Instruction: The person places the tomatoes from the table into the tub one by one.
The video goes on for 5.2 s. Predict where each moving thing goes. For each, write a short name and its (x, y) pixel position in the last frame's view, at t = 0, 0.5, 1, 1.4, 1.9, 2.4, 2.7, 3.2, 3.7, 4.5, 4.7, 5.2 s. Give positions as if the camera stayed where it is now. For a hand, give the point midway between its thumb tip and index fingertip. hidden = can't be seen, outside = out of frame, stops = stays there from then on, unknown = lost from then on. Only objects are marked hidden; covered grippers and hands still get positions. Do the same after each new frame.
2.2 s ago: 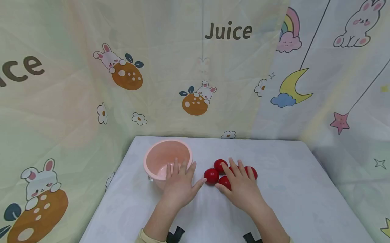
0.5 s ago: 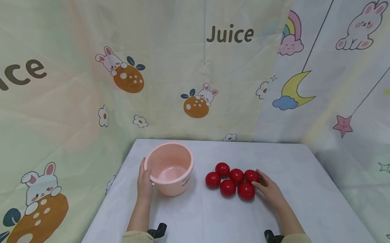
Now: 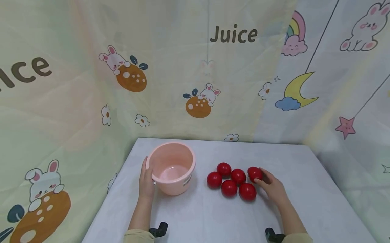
red tomato: (255, 175) (254, 155) (239, 144) (220, 140) (196, 138) (178, 142) (172, 146) (168, 153) (162, 159) (163, 163) (176, 171) (176, 171)
right hand: (259, 174) (259, 154) (244, 143) (225, 139) (201, 137) (182, 141) (175, 146) (170, 155) (165, 162) (162, 164) (162, 160) (166, 146)

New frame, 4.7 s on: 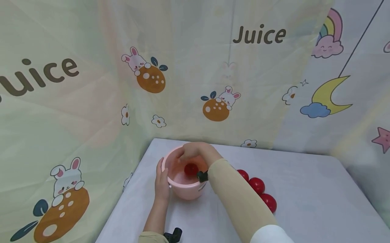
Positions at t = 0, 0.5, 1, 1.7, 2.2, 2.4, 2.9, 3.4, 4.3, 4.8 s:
right hand: (177, 162) (182, 149) (200, 145) (216, 147) (227, 152) (233, 154) (248, 163) (260, 179) (268, 196) (269, 199)

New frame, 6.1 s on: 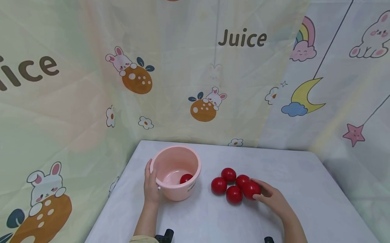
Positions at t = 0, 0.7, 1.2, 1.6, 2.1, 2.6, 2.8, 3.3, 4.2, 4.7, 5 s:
red tomato: (252, 190) (246, 176) (241, 164) (232, 156) (219, 152) (205, 149) (201, 149) (188, 149) (170, 154) (168, 162) (170, 164)
right hand: (253, 187) (249, 174) (244, 162) (235, 155) (222, 150) (208, 148) (203, 148) (190, 147) (172, 155) (169, 166) (172, 168)

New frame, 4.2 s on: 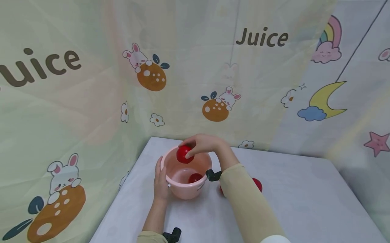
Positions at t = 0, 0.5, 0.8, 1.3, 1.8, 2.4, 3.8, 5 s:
red tomato: (185, 154) (182, 161) (184, 164) (184, 180) stops
right hand: (183, 154) (180, 165) (182, 166) (184, 166) (179, 162) (189, 152) (244, 167) (258, 184)

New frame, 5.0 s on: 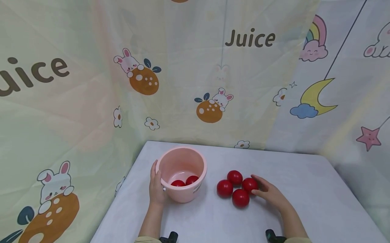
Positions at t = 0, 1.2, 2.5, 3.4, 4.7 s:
red tomato: (250, 186) (251, 185) (247, 170) (236, 155) (212, 149)
right hand: (253, 183) (254, 185) (251, 169) (241, 154) (215, 147)

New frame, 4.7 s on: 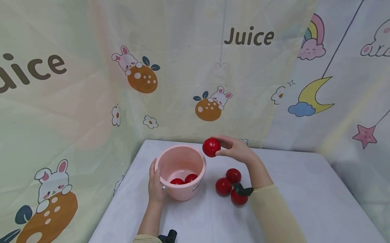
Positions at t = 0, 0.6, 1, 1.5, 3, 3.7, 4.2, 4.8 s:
red tomato: (211, 147) (205, 146) (199, 145) (190, 145) (178, 162) (182, 170) stops
right hand: (214, 145) (207, 144) (201, 143) (191, 144) (177, 163) (175, 156) (181, 147) (213, 139)

